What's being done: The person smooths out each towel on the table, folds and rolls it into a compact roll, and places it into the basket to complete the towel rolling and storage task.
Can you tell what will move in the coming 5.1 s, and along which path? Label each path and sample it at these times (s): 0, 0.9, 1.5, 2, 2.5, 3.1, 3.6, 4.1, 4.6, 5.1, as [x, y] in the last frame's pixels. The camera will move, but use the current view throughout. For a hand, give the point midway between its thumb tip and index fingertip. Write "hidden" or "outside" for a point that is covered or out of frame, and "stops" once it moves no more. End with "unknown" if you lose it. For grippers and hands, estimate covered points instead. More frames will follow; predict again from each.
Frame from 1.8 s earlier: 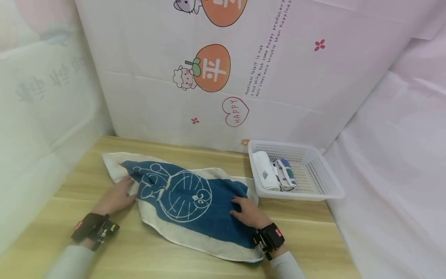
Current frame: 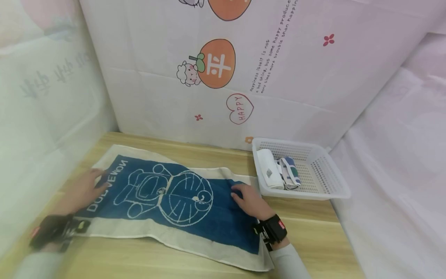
blue and cream Doraemon towel: [167, 198] [161, 196] [158, 196] [156, 194] [156, 194] [156, 195] [157, 195] [159, 196] [159, 196] [158, 201]
left hand: [117, 176] [131, 164] [130, 164] [129, 162] [119, 150] [126, 147] [113, 153] [99, 147] [90, 145] [65, 171]
right hand: [235, 193] [237, 178] [228, 202] [232, 199] [230, 175] [242, 169] [239, 179] [247, 178] [258, 165] [265, 194]

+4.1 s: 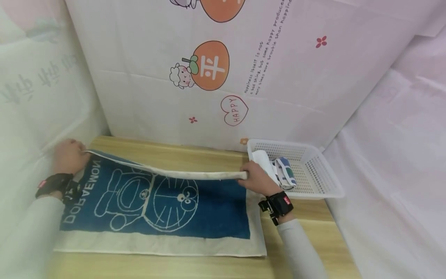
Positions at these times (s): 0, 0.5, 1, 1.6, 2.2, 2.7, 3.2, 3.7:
left hand: [90, 152] [80, 150] [54, 178] [63, 206] [62, 182] [58, 208] [58, 216] [75, 210]
right hand: [243, 180] [254, 166] [261, 196] [252, 220] [261, 205] [256, 222] [256, 233] [243, 220]

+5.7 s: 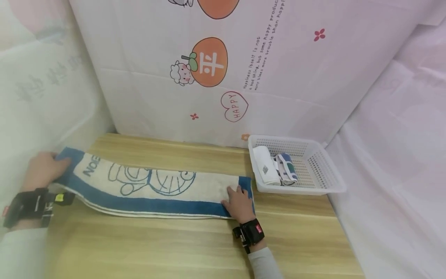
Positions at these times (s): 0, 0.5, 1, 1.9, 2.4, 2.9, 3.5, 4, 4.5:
blue and cream Doraemon towel: [153, 190] [151, 190] [182, 184] [197, 191] [203, 194] [207, 198] [210, 200] [211, 200] [206, 198]
right hand: [228, 194] [214, 182] [223, 186] [242, 198] [250, 195] [257, 198] [260, 195] [239, 200] [232, 185]

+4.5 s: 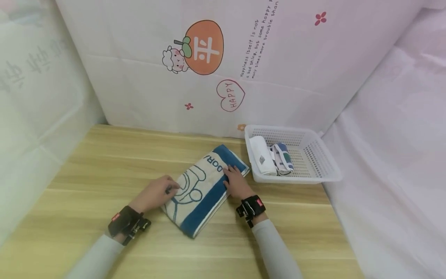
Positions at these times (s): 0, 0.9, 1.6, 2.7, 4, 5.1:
blue and cream Doraemon towel: [203, 191] [208, 182] [208, 175] [206, 174] [207, 175] [205, 178]
left hand: [183, 191] [198, 217] [203, 204] [202, 204] [204, 199] [205, 195]
right hand: [228, 177] [217, 181] [212, 215] [218, 200] [215, 196] [217, 195]

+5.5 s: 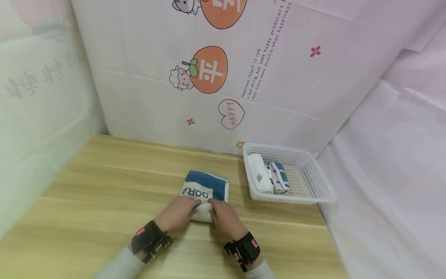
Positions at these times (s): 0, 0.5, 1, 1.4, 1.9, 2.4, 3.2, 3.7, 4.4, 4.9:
blue and cream Doraemon towel: [204, 198] [202, 195] [202, 205] [202, 199] [202, 196] [203, 187] [196, 202] [197, 198] [196, 194] [208, 180]
left hand: [204, 208] [206, 200] [200, 209] [204, 202] [203, 193] [205, 181] [201, 191] [201, 194] [196, 197] [212, 181]
right hand: [213, 205] [214, 207] [207, 205] [212, 204] [209, 192] [212, 189] [207, 189] [205, 195] [204, 196] [218, 185]

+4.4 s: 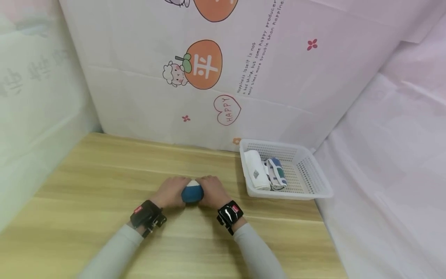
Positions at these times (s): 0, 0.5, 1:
blue and cream Doraemon towel: [192, 192] [204, 177] [265, 162]
left hand: [192, 195] [208, 179] [243, 161]
right hand: [200, 193] [214, 182] [272, 174]

